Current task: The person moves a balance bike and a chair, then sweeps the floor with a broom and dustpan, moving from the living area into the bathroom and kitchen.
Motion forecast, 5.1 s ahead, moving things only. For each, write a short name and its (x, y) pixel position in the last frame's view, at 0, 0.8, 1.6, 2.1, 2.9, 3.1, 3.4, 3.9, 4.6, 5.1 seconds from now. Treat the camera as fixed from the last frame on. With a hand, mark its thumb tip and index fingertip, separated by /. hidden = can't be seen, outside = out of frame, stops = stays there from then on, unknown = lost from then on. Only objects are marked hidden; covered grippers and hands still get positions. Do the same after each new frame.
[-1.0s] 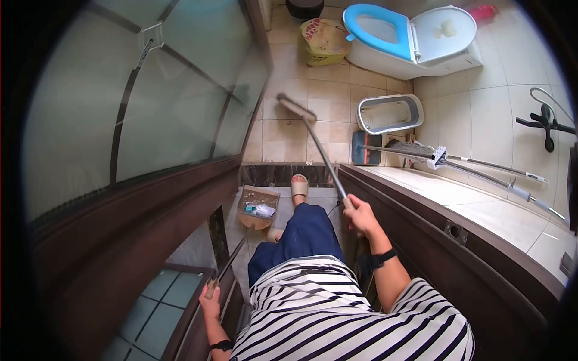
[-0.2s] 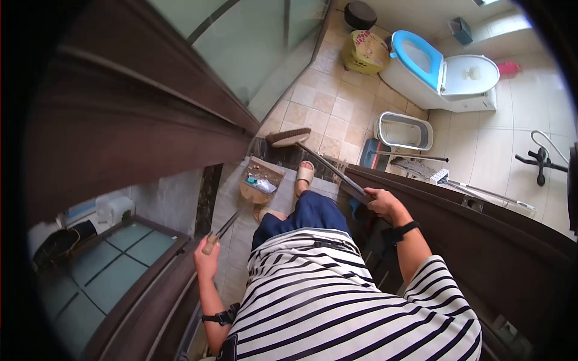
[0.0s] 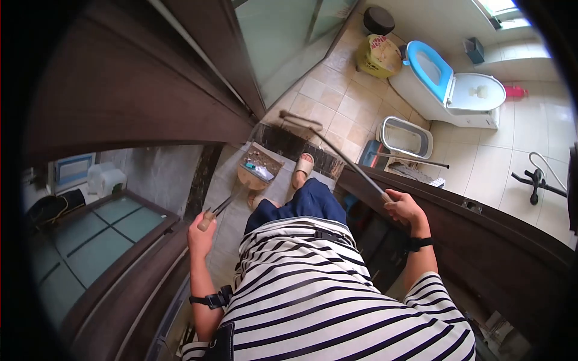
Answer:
long-handled broom: (332, 148) (317, 169) (303, 167) (292, 186) (290, 188) (281, 192) (315, 156) (300, 166) (310, 151) (309, 161)
tan long-handled dustpan: (257, 171) (245, 183) (239, 186) (235, 192) (224, 198) (224, 195) (228, 191) (233, 188) (234, 184) (232, 183)
right hand: (387, 206)/(384, 191) (388, 213)/(383, 198) (375, 206)/(368, 190) (346, 220)/(341, 203) (331, 226)/(326, 208) (350, 222)/(343, 207) (377, 202)/(369, 186) (379, 183)/(368, 168) (345, 185)/(339, 176) (388, 191)/(379, 176)

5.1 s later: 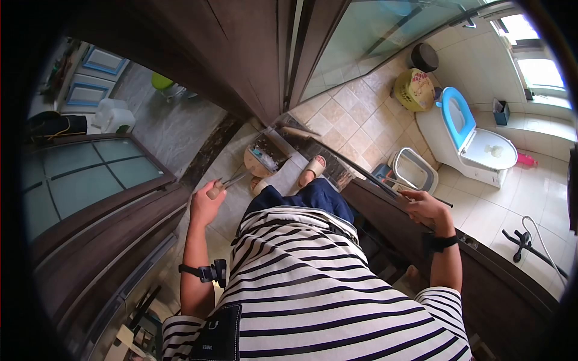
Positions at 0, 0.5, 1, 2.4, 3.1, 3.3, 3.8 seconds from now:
long-handled broom: (343, 160) (352, 164) (387, 130) (215, 201) (172, 203) (170, 178) (138, 154)
tan long-handled dustpan: (265, 156) (276, 154) (283, 151) (188, 253) (179, 239) (171, 215) (148, 205)
left hand: (223, 192)/(217, 182) (227, 193)/(220, 181) (226, 193)/(219, 183) (198, 294)/(192, 289) (187, 277)/(186, 276) (177, 257)/(176, 256) (154, 240)/(157, 241)
right hand: (407, 208)/(400, 193) (369, 218)/(373, 206) (389, 170)/(389, 168) (243, 218)/(242, 211) (198, 201)/(200, 197) (198, 188)/(198, 184) (159, 148)/(162, 147)

